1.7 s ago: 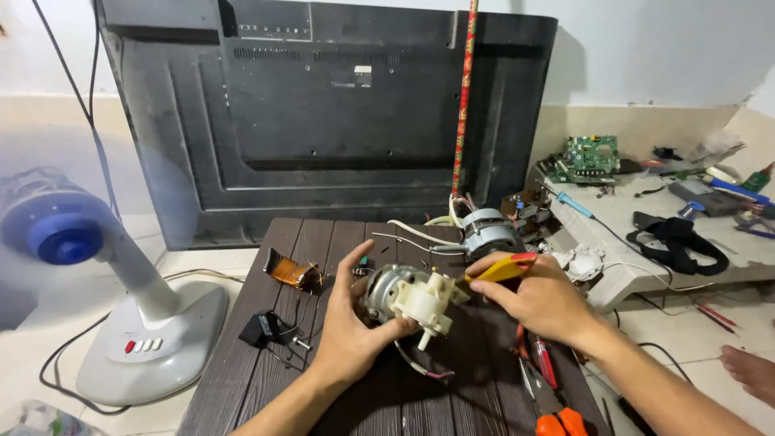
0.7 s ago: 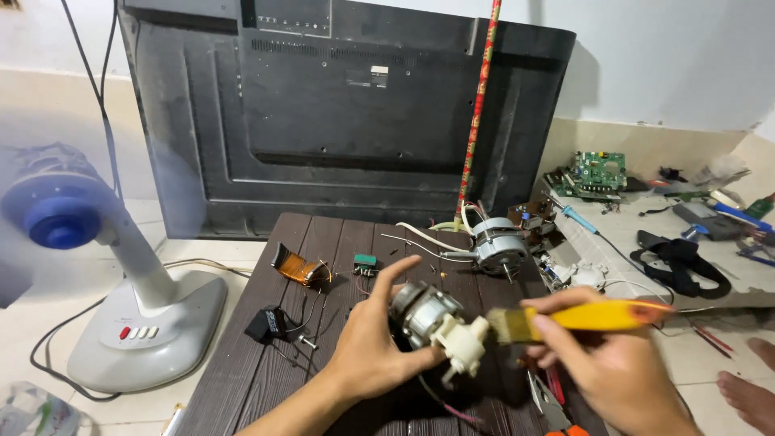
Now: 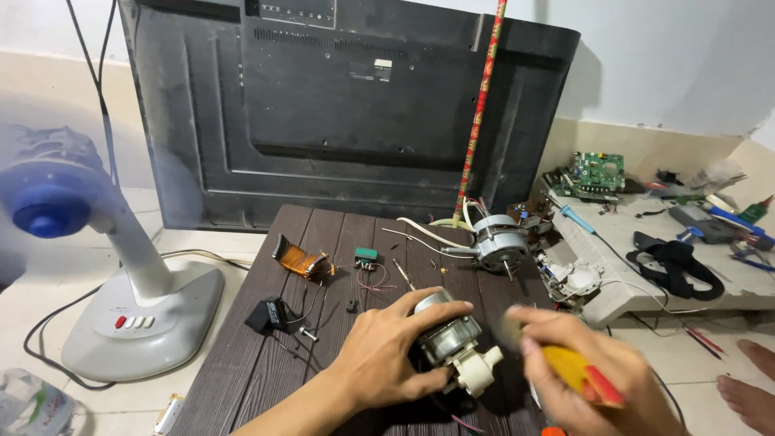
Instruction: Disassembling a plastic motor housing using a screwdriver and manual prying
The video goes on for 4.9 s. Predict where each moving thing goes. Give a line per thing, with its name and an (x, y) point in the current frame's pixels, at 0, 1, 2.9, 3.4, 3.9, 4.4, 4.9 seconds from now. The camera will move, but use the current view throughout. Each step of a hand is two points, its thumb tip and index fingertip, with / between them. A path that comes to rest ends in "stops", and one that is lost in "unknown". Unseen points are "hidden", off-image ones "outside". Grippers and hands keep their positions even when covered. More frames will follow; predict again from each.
silver metal fan motor: (444, 331) (440, 315) (441, 316) (439, 317) stops
white plastic gear housing: (475, 368) (479, 331) (475, 335) (471, 334) (474, 320) stops
yellow-handled paintbrush: (559, 360) (476, 365) hidden (504, 419) stops
red-handled screwdriver: (561, 368) (561, 368) (561, 368) (561, 368) (561, 368) (604, 374) (540, 373)
left hand: (438, 379)/(466, 306) (441, 364)/(450, 275) (435, 365)/(454, 281) (437, 362)/(450, 276) (445, 357)/(443, 273) (444, 361)/(455, 283) (446, 360)/(463, 296)
right hand: (532, 359)/(527, 334) (475, 426)/(472, 411) unknown

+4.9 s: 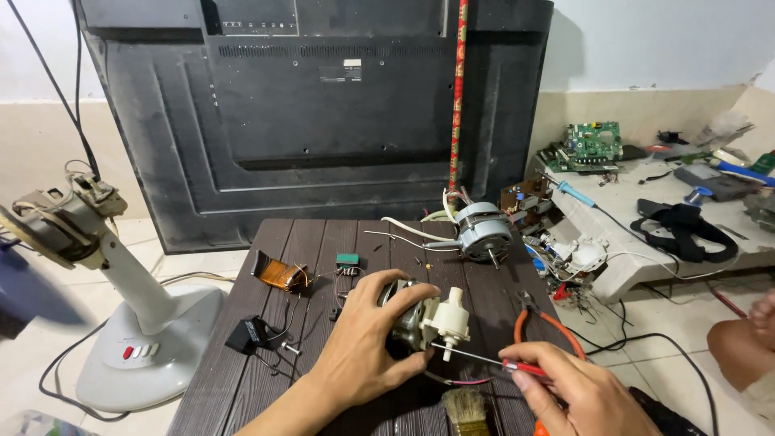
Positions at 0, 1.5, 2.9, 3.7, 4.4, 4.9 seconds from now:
red-handled screwdriver: (509, 365) (490, 375) (494, 342) (503, 356) (504, 345) (498, 356)
right hand: (524, 384)/(510, 359) (492, 383)/(487, 385) (490, 367)/(492, 310) (502, 353)/(508, 335) (503, 361)/(503, 336) (505, 353)/(514, 363)

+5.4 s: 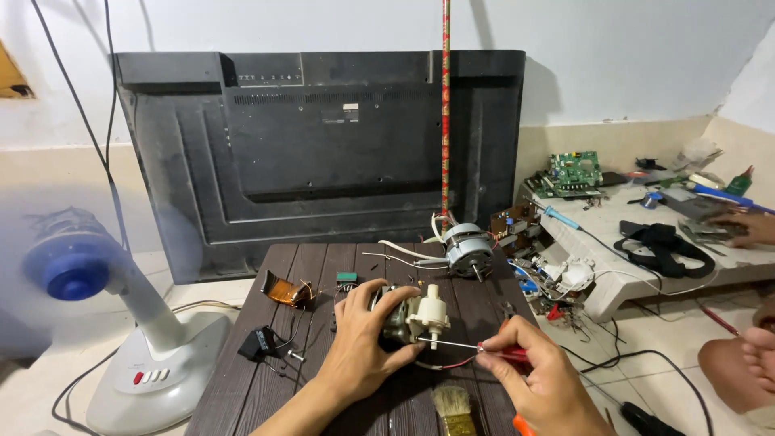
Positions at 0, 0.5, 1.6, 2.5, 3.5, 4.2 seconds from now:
white plastic gear housing: (429, 312) (432, 312) (431, 311) (433, 315) (435, 315) (458, 315)
red-handled screwdriver: (487, 349) (485, 345) (487, 349) (502, 357) (489, 358) (503, 326)
right hand: (485, 361)/(489, 353) (484, 353)/(481, 336) (488, 360)/(490, 345) (500, 367)/(488, 356) (479, 366)/(478, 356) (469, 335)/(453, 295)

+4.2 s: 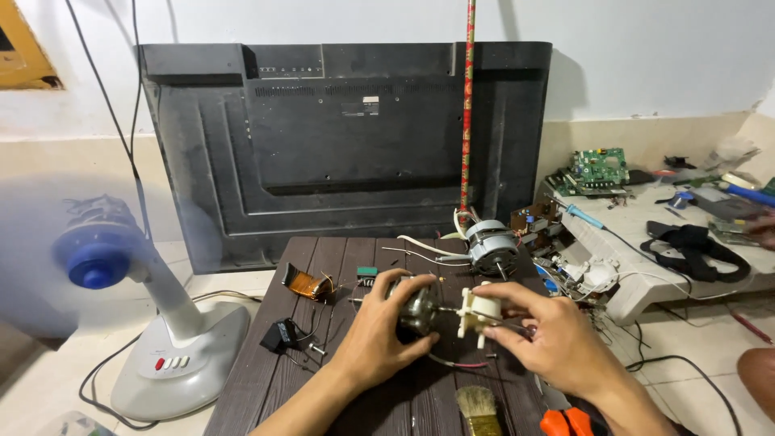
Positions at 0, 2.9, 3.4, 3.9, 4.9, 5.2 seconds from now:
silver metal fan motor: (413, 310) (407, 292) stops
white plastic gear housing: (481, 314) (429, 383) (427, 390) (428, 386) (424, 377) (425, 378)
red-handled screwdriver: (528, 327) hidden hidden outside (510, 421) (502, 418)
left hand: (429, 345)/(434, 279) (428, 409)/(451, 372) (430, 413)/(449, 366) (432, 409)/(449, 367) (434, 401)/(440, 359) (434, 403)/(441, 361)

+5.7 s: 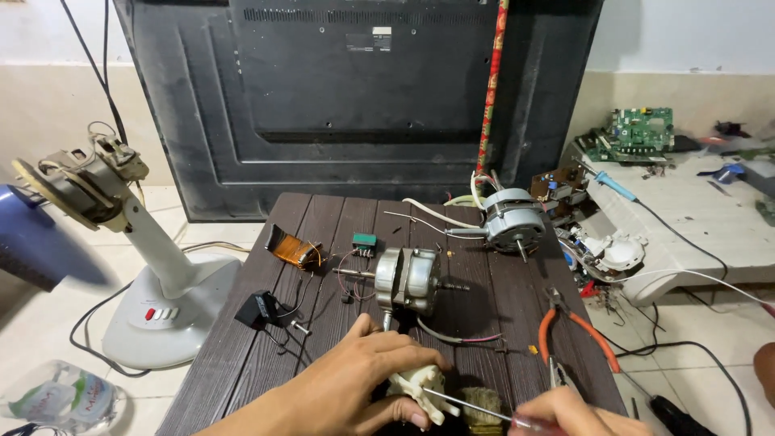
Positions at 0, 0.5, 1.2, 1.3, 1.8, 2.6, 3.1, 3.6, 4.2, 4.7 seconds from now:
red-handled screwdriver: (513, 420) (517, 422) (523, 424) (529, 415) (515, 421) (568, 404) (539, 424) outside (520, 429) (524, 425)
left hand: (428, 425)/(442, 368) (428, 426)/(441, 368) (430, 423)/(441, 365) (430, 423)/(442, 364) (431, 424)/(443, 365) (417, 416)/(441, 359) (392, 395)/(447, 356) (404, 400)/(442, 357) (413, 404)/(439, 357) (406, 405)/(437, 352)

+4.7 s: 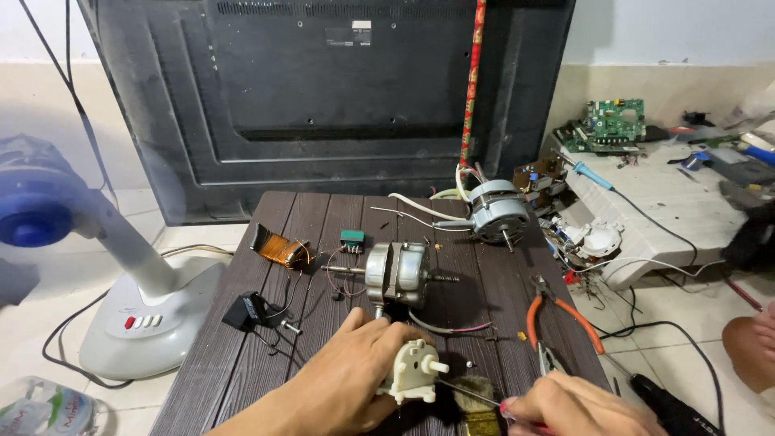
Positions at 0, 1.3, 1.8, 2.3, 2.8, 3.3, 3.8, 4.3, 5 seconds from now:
white plastic gear housing: (414, 371) (417, 372) (418, 372) (417, 375) (416, 373) (417, 376) (416, 375) (417, 377) (419, 388)
red-handled screwdriver: (509, 409) (517, 404) (521, 399) (550, 393) (537, 412) (535, 402) (536, 400) (539, 396) (528, 402)
left hand: (393, 398)/(422, 344) (396, 401)/(426, 347) (393, 400)/(428, 347) (383, 401)/(428, 346) (390, 401)/(428, 344) (387, 402)/(427, 345) (390, 402)/(425, 347) (387, 402)/(427, 345) (375, 415)/(432, 359)
right hand: (517, 427)/(525, 424) (495, 427)/(529, 365) (521, 402)/(541, 398) (535, 405)/(531, 392) (531, 424)/(528, 420) (526, 410)/(518, 402) (527, 407)/(520, 398) (531, 406)/(529, 395) (552, 428)/(538, 405)

